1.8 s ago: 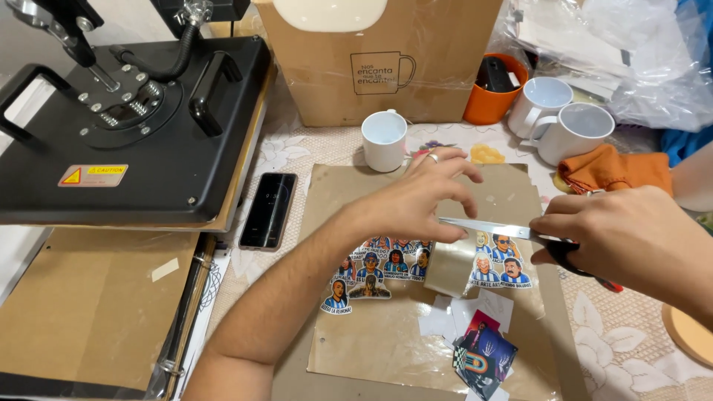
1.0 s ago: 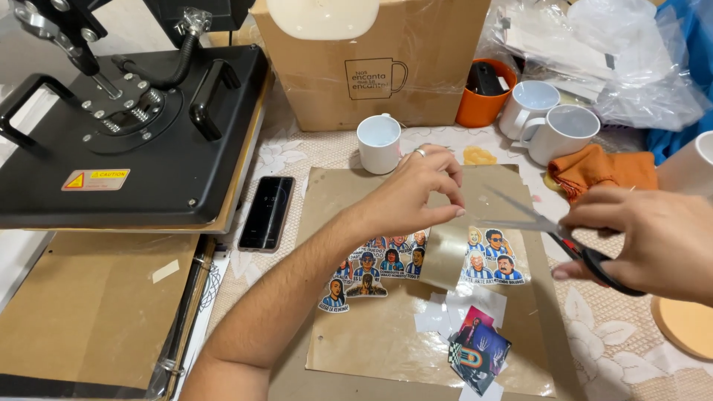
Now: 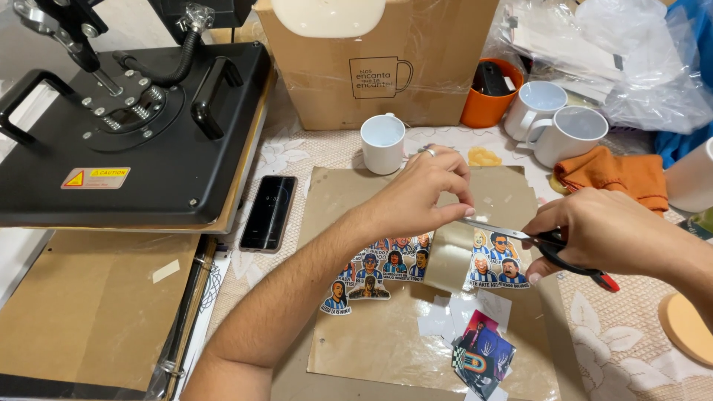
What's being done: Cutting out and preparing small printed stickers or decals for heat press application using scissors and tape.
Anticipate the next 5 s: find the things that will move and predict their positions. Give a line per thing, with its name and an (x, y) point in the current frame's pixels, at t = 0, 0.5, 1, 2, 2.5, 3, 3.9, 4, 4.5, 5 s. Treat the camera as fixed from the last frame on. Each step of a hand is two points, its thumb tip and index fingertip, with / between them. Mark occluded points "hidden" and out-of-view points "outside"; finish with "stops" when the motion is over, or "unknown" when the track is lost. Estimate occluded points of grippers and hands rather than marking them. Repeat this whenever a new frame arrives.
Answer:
black-handled scissors: (528, 238) (525, 237) (522, 234) (521, 237) (526, 229) (558, 205) (512, 246) (531, 250) (525, 214) (520, 213)
left hand: (472, 211)/(468, 212) (361, 139)/(354, 144) (381, 146)/(373, 149) (384, 144)/(367, 156) (464, 226)/(467, 220) (468, 220)/(465, 217) (469, 209)/(469, 206) (474, 208)/(465, 208) (470, 204)/(462, 207) (470, 202)/(463, 206)
right hand: (531, 281)/(527, 247) (531, 277)/(527, 243) (529, 274)/(527, 240) (531, 275)/(528, 241) (531, 249)/(539, 234) (588, 206)/(578, 191) (482, 274)/(497, 255) (512, 287)/(515, 262) (536, 260)/(524, 219) (529, 254)/(514, 219)

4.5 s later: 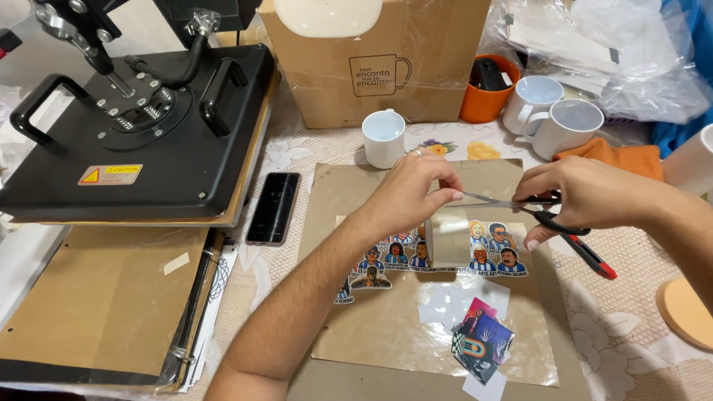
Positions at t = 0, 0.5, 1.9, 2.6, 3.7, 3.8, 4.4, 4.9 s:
black-handled scissors: (518, 205) (513, 203) (508, 210) (512, 211) (508, 207) (510, 206) (482, 235) (489, 219)
roll of clear packing tape: (449, 238) (449, 237) (446, 237) (446, 237) (451, 242) (451, 243) (445, 235) (436, 229)
left hand: (463, 195)/(455, 197) (463, 192)/(456, 196) (371, 133)/(360, 138) (350, 140)/(372, 118) (454, 213)/(452, 207) (448, 212)/(449, 209) (445, 193)/(443, 192) (444, 188)/(440, 186)
right hand: (529, 249)/(517, 210) (522, 243)/(508, 210) (519, 246)/(513, 214) (516, 247)/(514, 217) (519, 228)/(519, 207) (525, 213)/(519, 202) (448, 249)/(470, 247) (449, 244)/(471, 235)

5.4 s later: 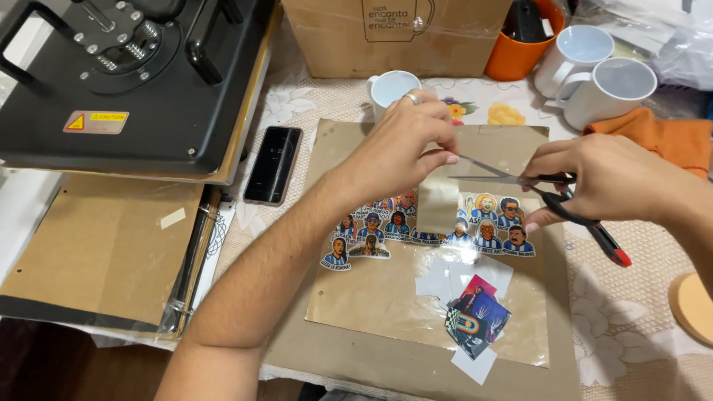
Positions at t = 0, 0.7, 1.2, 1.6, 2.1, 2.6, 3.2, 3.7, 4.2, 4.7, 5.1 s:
black-handled scissors: (521, 180) (515, 182) (515, 181) (522, 192) (522, 195) (518, 193) (528, 181) (515, 201) stops
white mug: (392, 91) (392, 91) (392, 91) (392, 91) (394, 103) (393, 95) (393, 95) (393, 95) (393, 95) (398, 104) (402, 108)
left hand: (458, 162)/(451, 160) (467, 160)/(460, 159) (457, 128)/(452, 131) (383, 114)/(379, 115) (390, 105)/(386, 113) (397, 113)/(375, 78) (456, 183)/(450, 180) (457, 171)/(452, 173) (456, 170)/(451, 171) (361, 102)/(391, 58) (383, 117)/(388, 57)
right hand: (527, 229)/(526, 188) (515, 231)/(520, 191) (519, 224)/(530, 191) (527, 230)/(524, 195) (526, 234)/(528, 196) (517, 226)/(522, 192) (542, 191)/(546, 177) (505, 240)/(520, 210) (508, 235)/(517, 206) (514, 236)/(521, 209) (511, 234)/(523, 209)

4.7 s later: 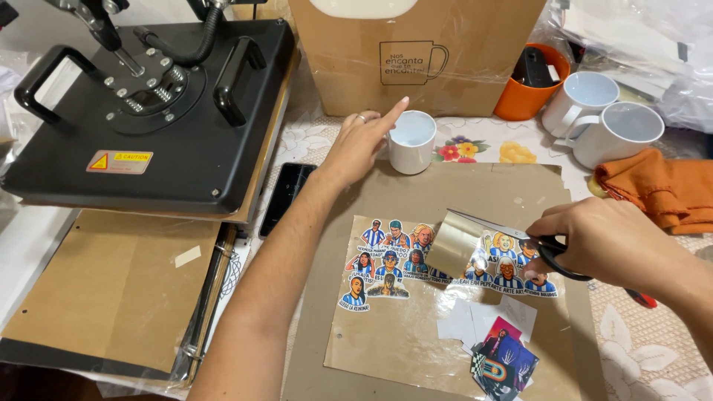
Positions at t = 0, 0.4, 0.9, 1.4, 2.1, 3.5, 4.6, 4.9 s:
black-handled scissors: (533, 239) (529, 237) (518, 232) (516, 231) (524, 235) (580, 235) stops
roll of clear packing tape: (453, 246) (453, 246) (453, 246) (453, 246) (451, 250) (459, 240) (462, 241) (464, 235)
left hand: (374, 140)/(404, 100) (395, 153)/(401, 98) (396, 142)/(392, 145) (398, 139)/(386, 145) (468, 228)/(464, 217) (470, 208)/(471, 203) (471, 210)/(473, 203) (465, 205)/(468, 196)
right hand: (530, 272)/(536, 244) (528, 270)/(538, 244) (523, 268)/(531, 243) (524, 268)/(533, 244) (541, 251)/(534, 241) (478, 213)/(494, 213) (486, 208)/(486, 206) (458, 221)/(488, 206)

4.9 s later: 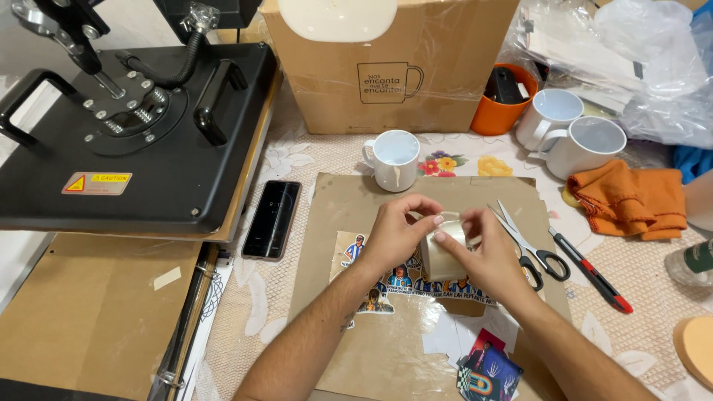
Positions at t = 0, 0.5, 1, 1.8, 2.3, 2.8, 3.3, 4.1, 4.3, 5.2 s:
roll of clear packing tape: (443, 250) (445, 249) (448, 254) (448, 254) (442, 251) (455, 272) (514, 269) (486, 283) (480, 285) (474, 269)
left hand: (441, 220)/(444, 211) (441, 217)/(442, 213) (446, 223)/(447, 218) (446, 224)/(447, 219) (445, 214)/(446, 213) (466, 256)/(459, 183) (488, 312)/(499, 297) (490, 375)/(483, 211) (493, 372)/(482, 220) (504, 324)/(485, 274)
right hand: (434, 236)/(464, 220) (444, 237)/(469, 230) (453, 222)/(467, 221) (456, 222)/(461, 210) (443, 245)/(427, 247) (442, 324)/(463, 326) (473, 306)/(504, 332) (499, 343)/(481, 329) (488, 341)/(511, 294) (544, 310)/(559, 288)

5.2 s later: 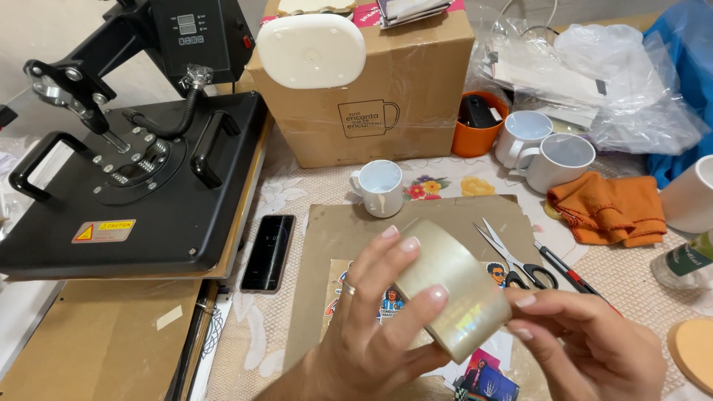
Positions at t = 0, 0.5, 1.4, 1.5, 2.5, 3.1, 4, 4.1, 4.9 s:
roll of clear packing tape: (451, 290) (454, 293) (460, 290) (459, 289) (458, 286) (453, 278) (442, 273) (443, 274) (454, 280)
left hand: (466, 340)/(436, 295) (459, 336)/(463, 322) (476, 342)/(452, 294) (470, 351)/(448, 289) (470, 321)/(443, 272) (468, 343)/(429, 242) (468, 330)/(422, 247) (471, 330)/(425, 250) (474, 341)/(432, 247)
right hand: (513, 324)/(524, 302) (523, 317)/(523, 317) (529, 312)/(529, 314) (531, 312)/(530, 314) (533, 308)/(521, 301) (517, 302)/(523, 310) (511, 286)/(534, 275) (505, 289)/(513, 270) (521, 281)/(518, 290)

